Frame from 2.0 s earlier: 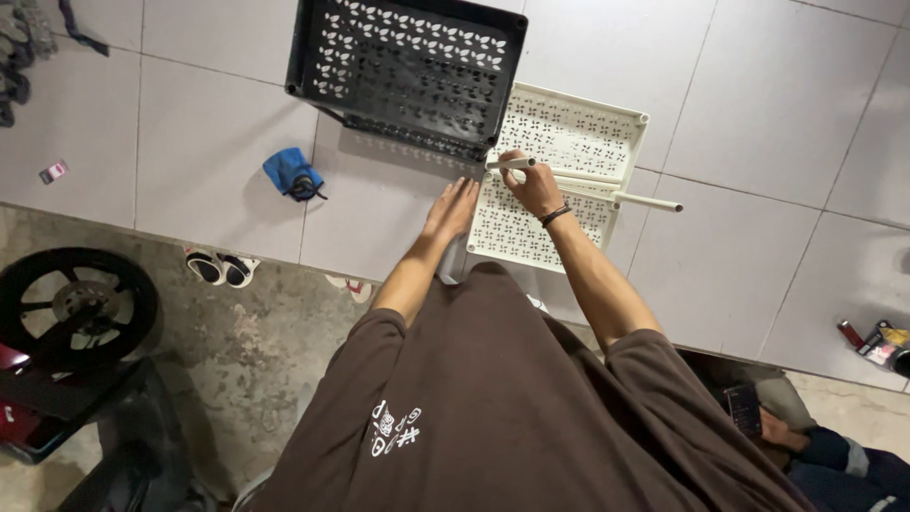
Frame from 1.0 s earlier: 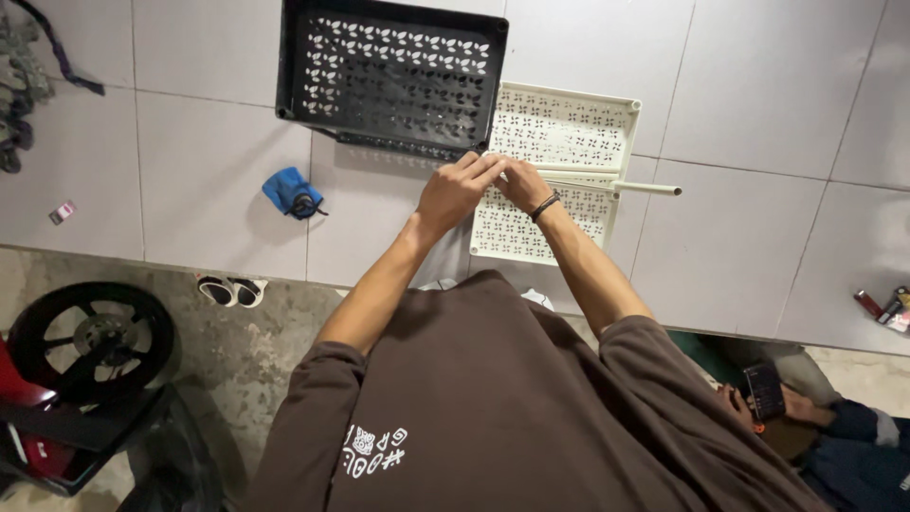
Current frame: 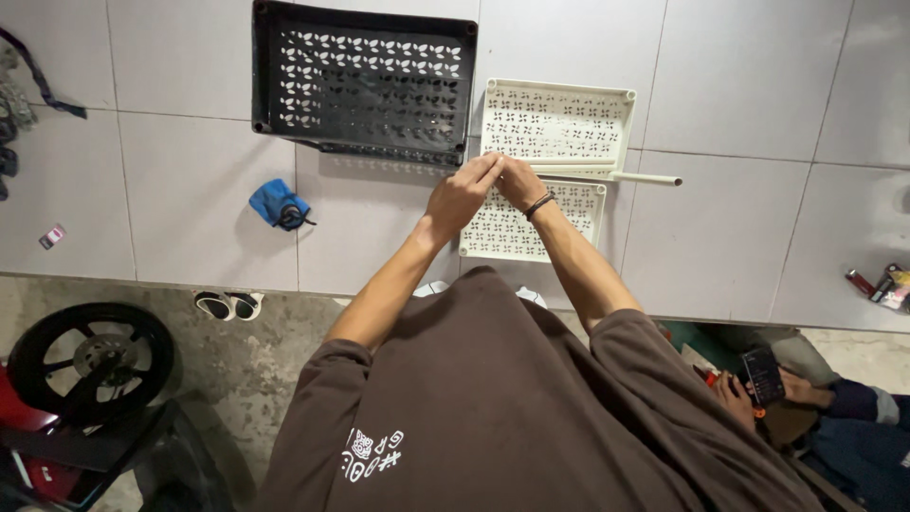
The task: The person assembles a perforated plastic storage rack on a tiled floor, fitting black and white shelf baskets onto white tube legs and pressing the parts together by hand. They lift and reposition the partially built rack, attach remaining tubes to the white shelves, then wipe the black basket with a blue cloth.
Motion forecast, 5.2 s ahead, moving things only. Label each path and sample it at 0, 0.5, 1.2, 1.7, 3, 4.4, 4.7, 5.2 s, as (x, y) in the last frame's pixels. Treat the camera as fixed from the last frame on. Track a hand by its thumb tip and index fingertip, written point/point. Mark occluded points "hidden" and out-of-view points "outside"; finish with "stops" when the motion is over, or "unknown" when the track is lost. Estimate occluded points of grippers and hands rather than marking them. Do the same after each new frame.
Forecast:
white tube leg: (566, 164) (566, 164) (550, 144) (594, 13) (540, 13) hidden hidden hidden
left hand: (483, 181)/(498, 159) (495, 174)/(500, 158) (487, 176)/(499, 159) (531, 85)/(535, 45) (507, 40)/(504, 46) (493, 59)/(496, 67) (490, 54)/(491, 64) (499, 66)/(485, 78)
right hand: (490, 173)/(485, 163) (553, 161)/(546, 152) (549, 163)/(543, 159) (524, 92)/(529, 75) (503, 69)/(503, 50) (552, 167)/(564, 127) stops

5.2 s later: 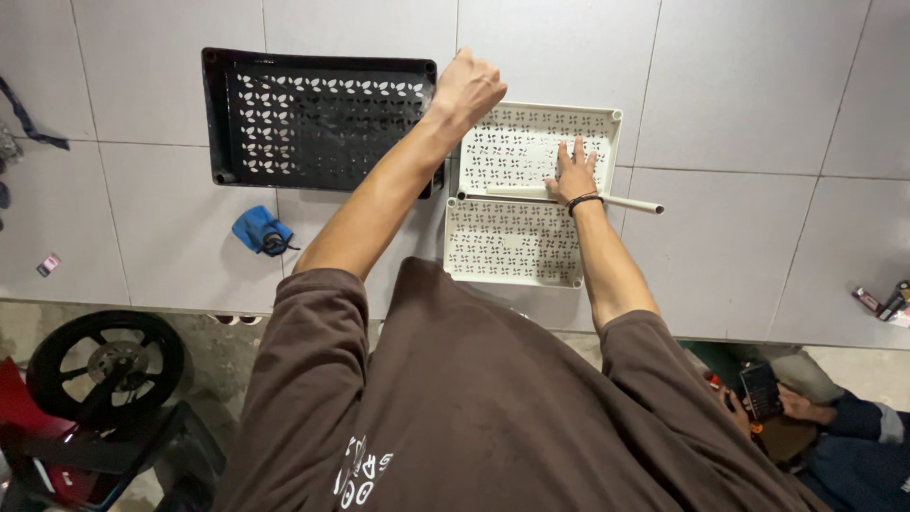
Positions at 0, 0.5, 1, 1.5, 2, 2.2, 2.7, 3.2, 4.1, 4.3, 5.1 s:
white tube leg: (462, 195) (462, 195) (462, 195) (462, 195) (462, 195) (462, 195) (462, 195) (465, 193) (470, 189) (472, 187) (478, 185)
white tube leg: (529, 192) (529, 192) (529, 192) (529, 192) (529, 192) (529, 192) (529, 192) (521, 190) (658, 93) (666, 98) (667, 103)
left hand: (481, 81)/(466, 96) (468, 72)/(458, 90) (478, 78)/(479, 85) (477, 77)/(476, 77) (474, 79)/(472, 86) (472, 85)/(472, 91) (469, 89)/(469, 91) (492, 179)/(485, 153) (460, 199)/(466, 198) stops
right hand: (544, 184)/(562, 139) (544, 184)/(561, 140) (542, 184)/(560, 139) (544, 189)/(561, 144) (540, 192)/(552, 151) (539, 191)/(551, 149) (536, 191)/(537, 189) (532, 187)/(533, 183) (634, 99)/(641, 92) (644, 100)/(650, 91) (647, 108)/(654, 100)

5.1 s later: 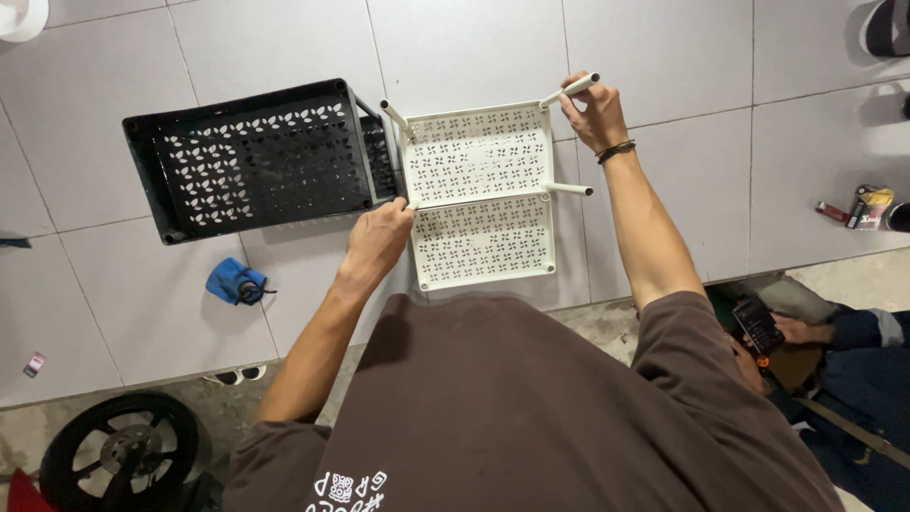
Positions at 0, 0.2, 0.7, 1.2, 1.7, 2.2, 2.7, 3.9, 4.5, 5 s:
white perforated shelf basket: (485, 242) (485, 242) (485, 242) (485, 242) (485, 242) (485, 242) (483, 239) (498, 125) (497, 121) (513, 163)
left hand: (398, 223)/(404, 223) (399, 222)/(403, 222) (400, 224)/(404, 226) (401, 225)/(405, 227) (401, 229)/(408, 213) (411, 250)/(398, 243) (412, 252)/(415, 242) (387, 152)/(384, 139) (390, 150)/(379, 126) (408, 214)/(391, 173)
right hand: (561, 96)/(566, 87) (559, 101)/(562, 92) (558, 92)/(563, 84) (556, 93)/(561, 83) (573, 100)/(578, 86) (548, 233)/(558, 226) (550, 244)/(554, 236) (608, 138)/(605, 131) (600, 132)/(594, 126) (617, 167)/(613, 155)

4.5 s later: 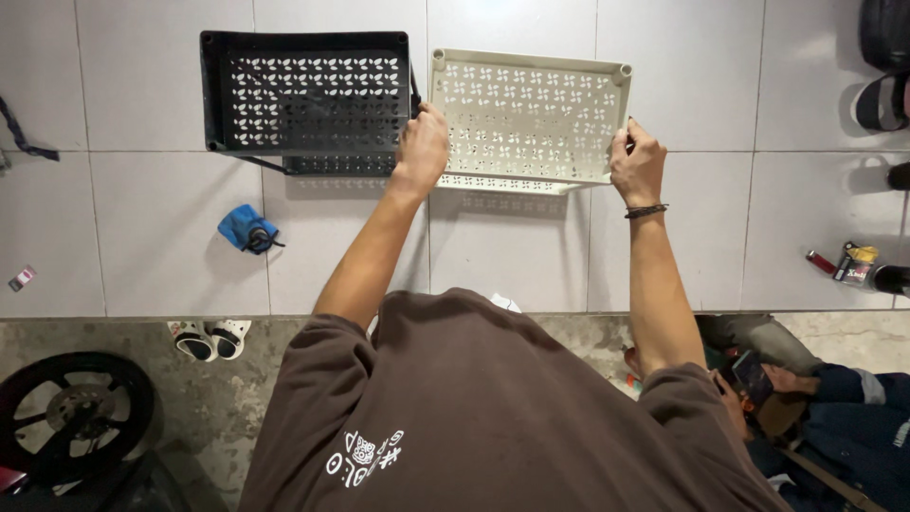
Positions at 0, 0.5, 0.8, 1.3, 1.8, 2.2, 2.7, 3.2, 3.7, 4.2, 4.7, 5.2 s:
white perforated shelf basket: (528, 117) (537, 155) (512, 207) (457, 248) (434, 247) (439, 245) (436, 235) (434, 232) (437, 234) (435, 234) (437, 240) (445, 264)
left hand: (428, 126)/(421, 103) (435, 184)/(428, 141) (412, 234)/(403, 197) (363, 273)/(356, 245) (344, 271)/(331, 246) (334, 197)/(340, 193) (338, 190)/(348, 187) (335, 187)/(344, 186) (340, 189)/(346, 186) (341, 189)/(347, 189) (337, 196)/(340, 193) (351, 306)/(353, 294)
right hand: (621, 130)/(616, 126) (633, 161)/(629, 153) (603, 218)/(598, 213) (548, 256)/(544, 243) (525, 251)/(530, 231) (528, 180)/(523, 181) (529, 179)/(521, 190) (528, 175)/(519, 181) (532, 177)/(522, 180) (527, 178)/(518, 182) (539, 187)/(524, 195) (537, 296)/(538, 303)

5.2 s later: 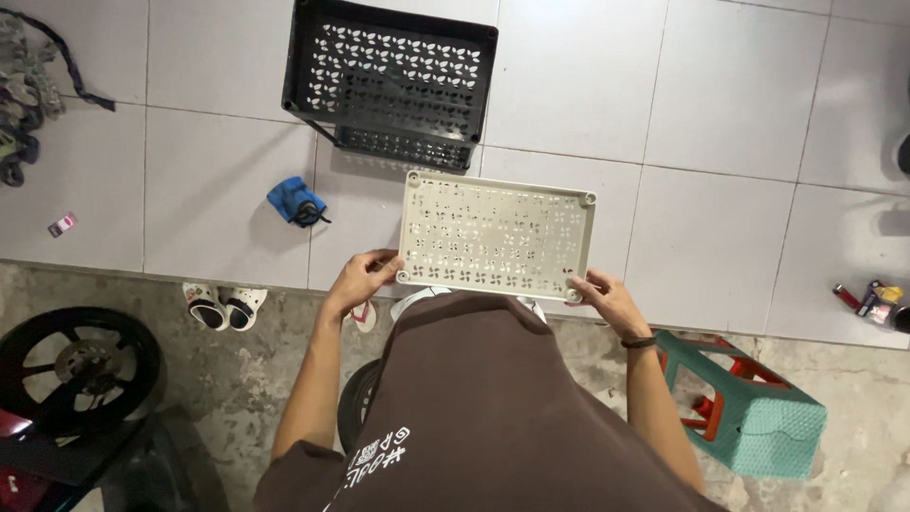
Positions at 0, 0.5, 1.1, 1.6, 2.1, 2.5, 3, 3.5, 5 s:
white perforated shelf basket: hidden hidden hidden hidden hidden hidden (510, 260) (535, 220) (553, 178)
white perforated shelf basket: (496, 236) (495, 228) (492, 229) (489, 228) (490, 218) (503, 221) (562, 200) (602, 123) (610, 98)
white tube leg: hidden hidden hidden hidden hidden hidden (455, 235) (484, 166) (495, 148)
white tube leg: hidden hidden hidden hidden hidden hidden (601, 281) (638, 228) (646, 193)
left hand: (401, 264)/(399, 256) (404, 271)/(405, 262) (401, 271)/(401, 262) (399, 272)/(398, 262) (382, 261)/(394, 250) (411, 263)/(416, 249) (459, 246)/(453, 239) (500, 168)/(495, 158) (502, 157)/(500, 146)
right hand: (578, 280)/(575, 289) (576, 285)/(568, 287) (569, 286)/(563, 288) (564, 287)/(561, 292) (580, 281)/(572, 270) (558, 283)/(557, 278) (603, 282)/(601, 275) (642, 220)/(642, 211) (644, 195)/(651, 184)

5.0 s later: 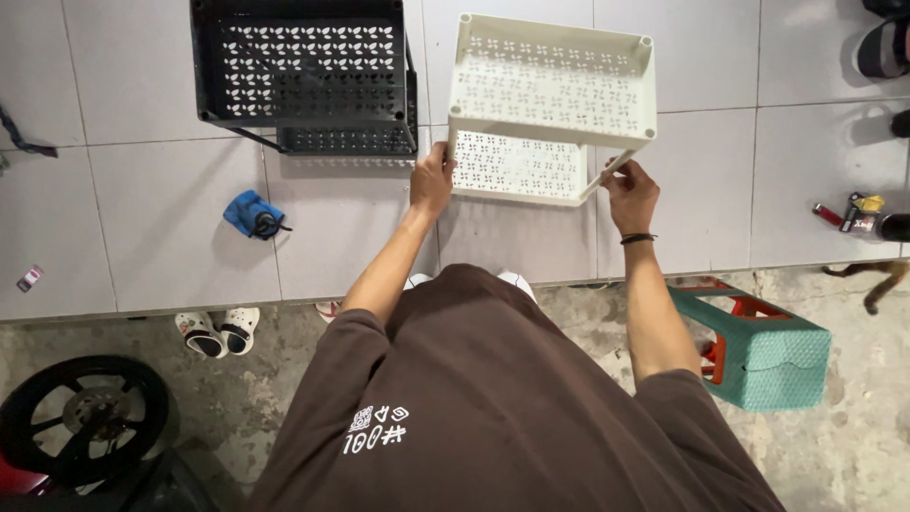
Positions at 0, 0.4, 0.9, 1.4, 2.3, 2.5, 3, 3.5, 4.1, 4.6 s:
white perforated shelf basket: (518, 166) (512, 170) (511, 161) (461, 154) stops
white perforated shelf basket: (553, 80) (541, 98) (536, 90) (524, 73) stops
white tube leg: (451, 148) (445, 162) (439, 156) (432, 149) stops
white tube leg: (609, 171) (592, 171) (592, 159) (582, 139) stops
black perforated basket rack: (303, 65) (303, 65) (303, 65) (303, 65) (284, 84) (291, 93) (309, 105) stops
left hand: (454, 160)/(450, 149) (448, 160)/(441, 160) (446, 158)/(442, 156) (375, 184)/(376, 187) (186, 127)/(181, 121) (195, 143)/(184, 133) (301, 160)/(299, 128) (300, 167)/(311, 141) (272, 310)/(253, 303) (258, 356)/(245, 351)
right hand: (606, 174)/(611, 161) (592, 175)/(598, 171) (589, 162)/(597, 159) (581, 177)/(589, 169) (382, 88)/(389, 96) (384, 97)/(391, 96) (463, 159)/(451, 131) (465, 144)/(455, 136) (248, 259)/(228, 248) (279, 260)/(258, 259)

